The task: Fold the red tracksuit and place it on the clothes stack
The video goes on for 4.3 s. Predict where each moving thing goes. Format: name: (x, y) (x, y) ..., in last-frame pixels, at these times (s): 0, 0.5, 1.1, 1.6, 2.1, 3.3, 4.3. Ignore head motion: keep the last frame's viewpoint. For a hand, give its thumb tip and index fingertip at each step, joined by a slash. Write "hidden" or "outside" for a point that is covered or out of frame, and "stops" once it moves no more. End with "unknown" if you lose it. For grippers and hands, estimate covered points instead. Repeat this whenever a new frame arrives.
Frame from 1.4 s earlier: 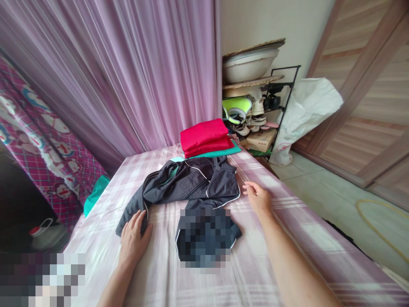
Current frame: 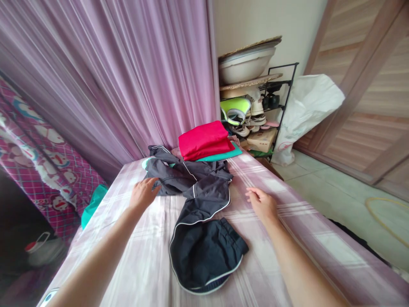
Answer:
dark track jacket with teal panels: (195, 186) (193, 184) (189, 188) (189, 190) hidden (184, 195) (183, 188)
left hand: (161, 186)/(159, 179) (158, 194)/(159, 191) (116, 185)/(122, 182) (183, 233)/(183, 223) unknown
right hand: (250, 192)/(245, 191) (251, 193)/(245, 191) (250, 193)/(245, 191) (250, 193)/(245, 191) (249, 193)/(244, 191) (247, 193)/(243, 191) (235, 194)/(232, 191)

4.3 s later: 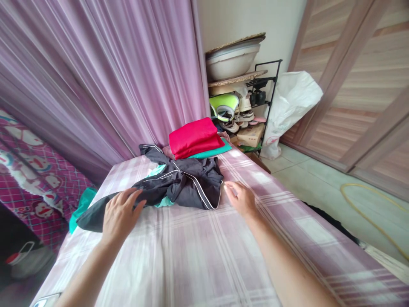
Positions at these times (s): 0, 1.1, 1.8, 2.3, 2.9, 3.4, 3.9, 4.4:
dark track jacket with teal panels: (174, 185) (172, 188) (163, 219) (169, 210) (161, 204) (164, 214) (165, 221) (168, 228)
left hand: (143, 199)/(142, 190) (134, 210)/(140, 207) (131, 266)/(131, 273) (112, 212)/(110, 207) (113, 178)/(105, 170) (158, 247)/(159, 226) (198, 261)/(190, 248) (190, 283)/(188, 283)
right hand: (225, 188)/(223, 186) (229, 179)/(230, 181) (242, 190)/(235, 187) (225, 165)/(222, 163) (209, 169)/(213, 163) (221, 179)/(223, 176) (223, 221)/(229, 227) (244, 244)/(251, 255)

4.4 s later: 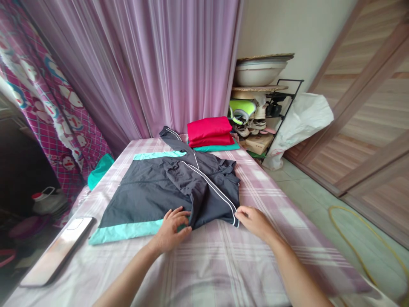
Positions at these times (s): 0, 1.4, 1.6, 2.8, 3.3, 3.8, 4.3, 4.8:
dark track jacket with teal panels: (179, 190) (176, 184) (173, 185) (173, 181) (177, 181) (176, 179) (177, 180) (178, 185)
left hand: (191, 228)/(188, 230) (183, 196)/(185, 194) (186, 199)/(188, 196) (192, 210)/(194, 211) (192, 206)/(194, 210) (192, 211)/(194, 210) (197, 220)/(196, 209) (186, 217)/(192, 208)
right hand: (236, 212)/(239, 221) (214, 166)/(210, 164) (202, 167)/(202, 168) (196, 189)/(193, 181) (201, 163)/(203, 158) (210, 201)/(208, 192) (231, 210)/(231, 199) (237, 212)/(234, 207)

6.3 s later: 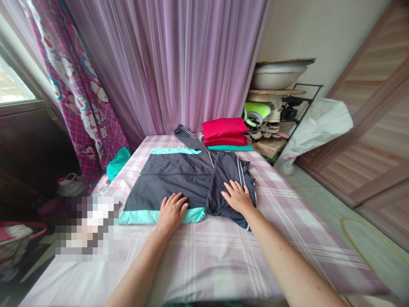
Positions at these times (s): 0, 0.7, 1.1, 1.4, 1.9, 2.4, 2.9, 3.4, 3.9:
left hand: (187, 205)/(188, 200) (183, 209)/(185, 201) (185, 189)/(184, 188) (181, 182)/(177, 174) (181, 184)/(177, 175) (182, 185)/(178, 176) (151, 179)/(146, 176) stops
right hand: (224, 192)/(225, 184) (243, 167)/(244, 171) (247, 163)/(252, 162) (222, 168)/(222, 160) (200, 161)/(199, 157) (199, 162)/(200, 156) unknown

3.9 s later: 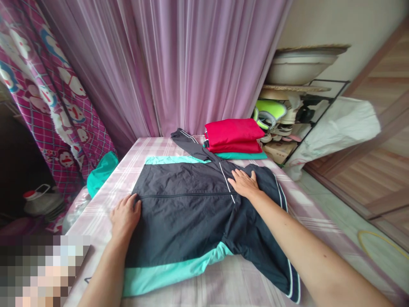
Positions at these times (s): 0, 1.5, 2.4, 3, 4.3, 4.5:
left hand: (138, 200)/(136, 195) (138, 199)/(135, 195) (138, 200)/(135, 196) (139, 197)/(135, 195) (141, 198)/(136, 193) (145, 206)/(137, 196)
right hand: (230, 178)/(231, 172) (225, 167)/(225, 167) (232, 163)/(230, 157) (265, 176)/(270, 177) (279, 216)/(280, 222) (285, 219)/(283, 222)

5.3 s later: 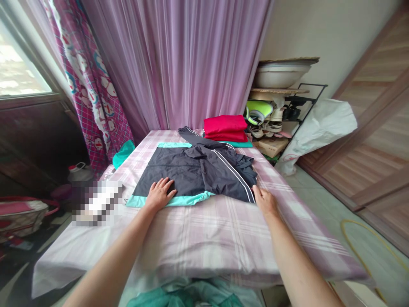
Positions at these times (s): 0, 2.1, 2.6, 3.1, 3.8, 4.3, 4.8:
dark track jacket with teal panels: (194, 172) (200, 158) (198, 159) (202, 171) (200, 172) (194, 171) (196, 171)
left hand: (175, 191)/(173, 181) (158, 160)/(157, 156) unknown
right hand: (253, 186)/(249, 192) (236, 135)/(239, 129) (242, 172)/(242, 175) (257, 189)/(261, 199) (232, 152)/(232, 144) (221, 132)/(221, 131) (221, 167)/(220, 160)

